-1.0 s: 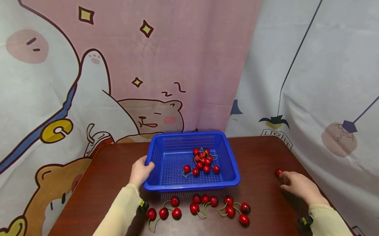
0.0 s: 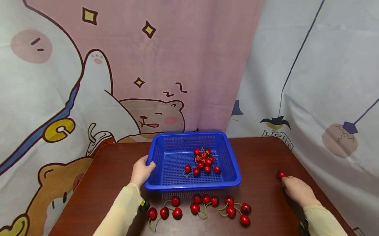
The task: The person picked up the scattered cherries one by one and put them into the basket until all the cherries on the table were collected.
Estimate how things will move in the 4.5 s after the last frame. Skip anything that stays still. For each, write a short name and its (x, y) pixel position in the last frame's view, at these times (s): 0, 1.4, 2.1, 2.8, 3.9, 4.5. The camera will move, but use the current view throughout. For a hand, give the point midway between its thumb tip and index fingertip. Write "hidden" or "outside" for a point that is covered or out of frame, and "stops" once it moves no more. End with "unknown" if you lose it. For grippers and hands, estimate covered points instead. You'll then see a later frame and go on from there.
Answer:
pair of red cherries: (282, 176) (285, 172) (264, 156) (221, 140) (214, 174) (215, 178)
right hand: (289, 187) (291, 181) (276, 157) (233, 138) (217, 166) (218, 172)

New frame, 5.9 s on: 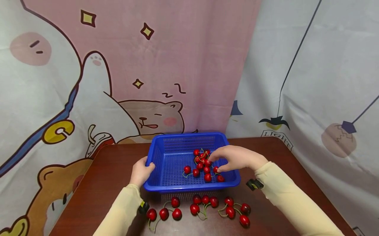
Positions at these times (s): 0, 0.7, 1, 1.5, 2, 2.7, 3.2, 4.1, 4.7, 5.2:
pair of red cherries: (229, 206) (229, 206) (229, 206) (229, 206) (229, 206) hidden hidden (224, 215) (208, 193) (202, 159)
right hand: (215, 168) (227, 174) (233, 173) (235, 184) (227, 204) (221, 213) (220, 211) (216, 210) (213, 188) (208, 154)

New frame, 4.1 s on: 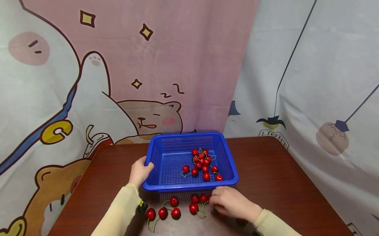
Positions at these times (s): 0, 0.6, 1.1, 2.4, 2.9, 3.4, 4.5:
pair of red cherries: (222, 213) (207, 191) (201, 157) (195, 155) (188, 163) (187, 166) (187, 166)
right hand: (215, 208) (212, 186) (207, 153) (196, 151) (194, 153) (197, 150) (212, 152)

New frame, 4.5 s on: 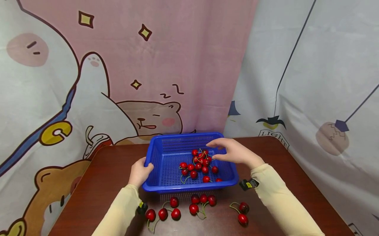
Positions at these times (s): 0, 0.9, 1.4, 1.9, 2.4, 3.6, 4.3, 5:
pair of red cherries: (242, 214) (242, 214) (242, 214) (242, 214) (241, 217) (241, 218) (220, 216) (210, 174)
right hand: (212, 153) (231, 177) (231, 200) (232, 206) (234, 207) (235, 205) (227, 206) (220, 165)

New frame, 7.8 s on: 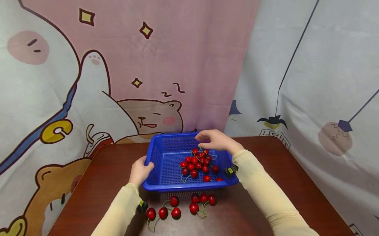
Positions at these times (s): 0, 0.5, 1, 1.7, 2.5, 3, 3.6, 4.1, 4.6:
right hand: (200, 144) (205, 154) (212, 174) (210, 208) (208, 219) (207, 222) (209, 212) (207, 204) (207, 190)

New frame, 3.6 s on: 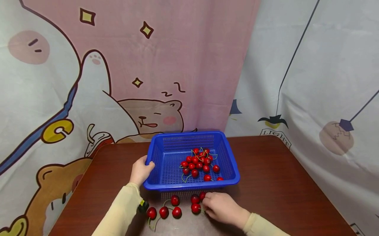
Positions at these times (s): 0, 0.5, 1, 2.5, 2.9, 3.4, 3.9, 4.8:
pair of red cherries: (199, 199) (197, 205) (199, 196) (208, 161) (209, 169) (214, 171) stops
right hand: (209, 212) (207, 204) (208, 189) (214, 154) (218, 161) (222, 165) (219, 164) (221, 167)

